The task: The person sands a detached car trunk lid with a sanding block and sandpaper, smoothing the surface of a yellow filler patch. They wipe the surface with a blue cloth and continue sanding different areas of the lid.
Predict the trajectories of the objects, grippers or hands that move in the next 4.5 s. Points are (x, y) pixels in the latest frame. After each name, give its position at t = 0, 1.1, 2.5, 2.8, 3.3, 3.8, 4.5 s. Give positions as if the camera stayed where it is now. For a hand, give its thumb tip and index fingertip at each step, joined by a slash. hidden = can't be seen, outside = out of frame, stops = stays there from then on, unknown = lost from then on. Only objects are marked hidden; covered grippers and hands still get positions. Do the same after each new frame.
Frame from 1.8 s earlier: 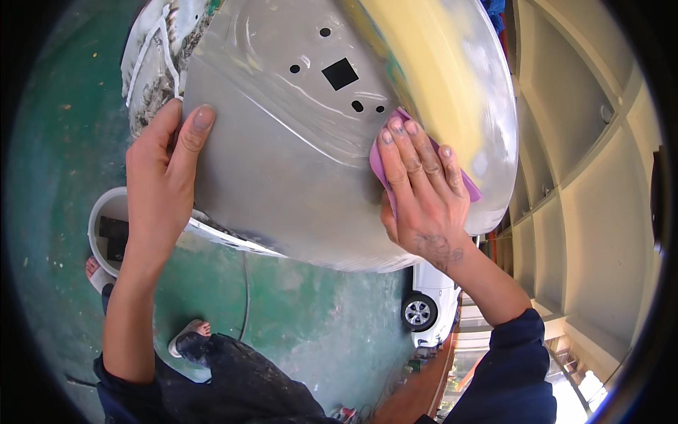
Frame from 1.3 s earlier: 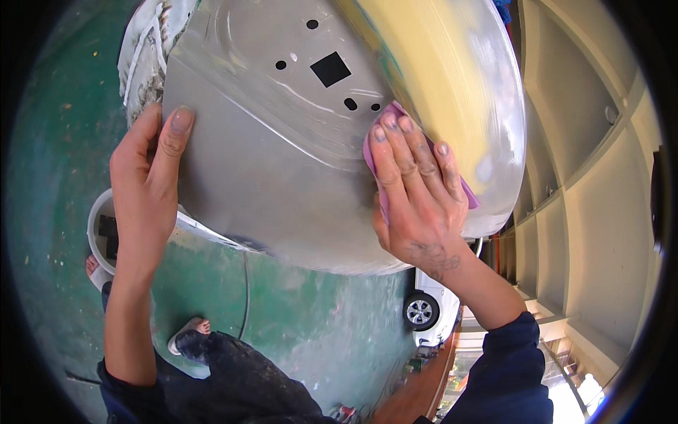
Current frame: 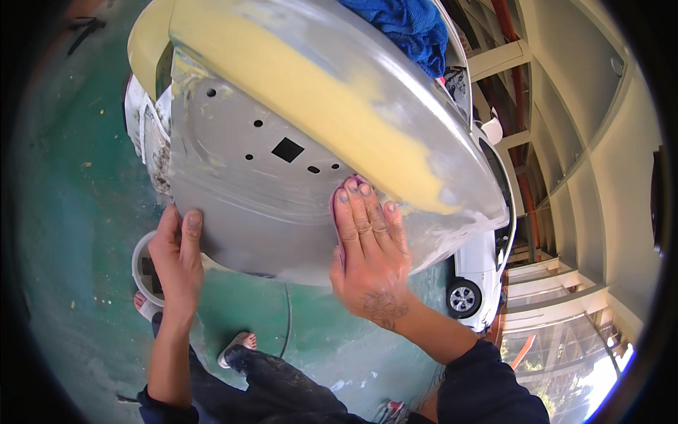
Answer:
purple sandpaper: (355, 212) (319, 301) (314, 194) (311, 189) (311, 183) (309, 183) (326, 193)
blue cloth: (408, 26) (408, 26) (501, 111) (502, 123) (507, 126) (503, 108) (472, 130)
left hand: (191, 213)/(195, 229) (327, 314)/(325, 270) (422, 181)/(445, 184) (435, 176)/(455, 180) (439, 180)/(455, 179) (463, 153)/(476, 161) (306, 98)/(466, 99)
right hand: (343, 253)/(341, 200) (299, 311)/(349, 258) (361, 196)/(342, 207) (362, 191)/(338, 198) (364, 188)/(342, 195) (366, 193)/(343, 199) (370, 193)/(351, 200)

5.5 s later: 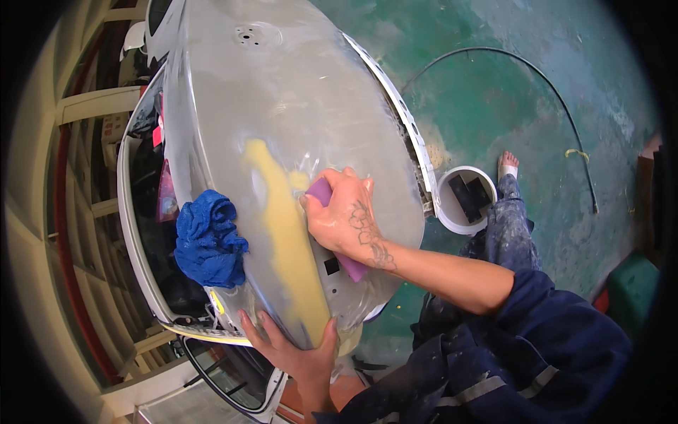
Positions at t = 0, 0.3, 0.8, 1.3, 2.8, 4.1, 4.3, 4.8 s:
purple sandpaper: (337, 226) (337, 226) (336, 226) (339, 226) (356, 204) (338, 207) (335, 197) (339, 197)
blue cloth: (210, 240) (210, 240) (210, 240) (210, 240) (218, 249) (212, 234) (205, 224) (204, 218)
left hand: (328, 323)/(257, 313) (329, 320)/(260, 309) (328, 321)/(260, 308) (327, 321)/(257, 310) (262, 249)/(263, 238) (272, 222)/(263, 211) (278, 214)/(264, 211) (286, 203)/(258, 206)
right hand: (306, 200)/(318, 196) (306, 197)/(320, 194) (306, 197)/(321, 197) (309, 196)/(323, 194) (347, 236)/(323, 210) (339, 223)/(317, 209) (337, 216)/(318, 200) (348, 222)/(321, 199)

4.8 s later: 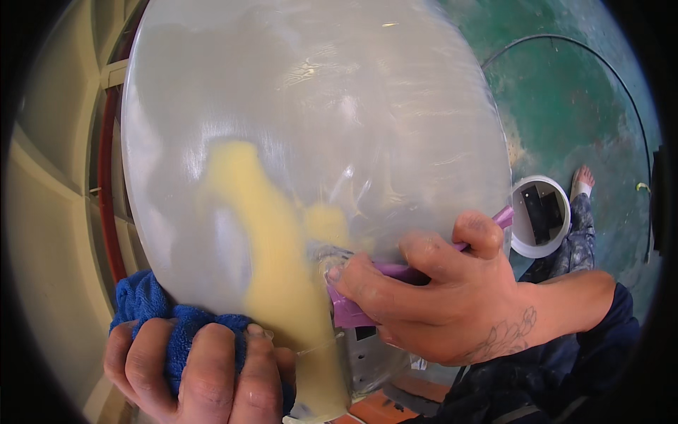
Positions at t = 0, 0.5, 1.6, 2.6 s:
purple sandpaper: (390, 276) (390, 287) (358, 304) (369, 298)
blue cloth: (180, 334) (189, 339) (194, 309) (170, 329)
left hand: (285, 352)/(246, 339) (277, 371)/(252, 363) (223, 313)/(220, 283) (256, 347)/(246, 340)
right hand: (396, 309)/(360, 285) (395, 312)/(361, 293) (337, 326)/(327, 279) (358, 306)/(345, 296)

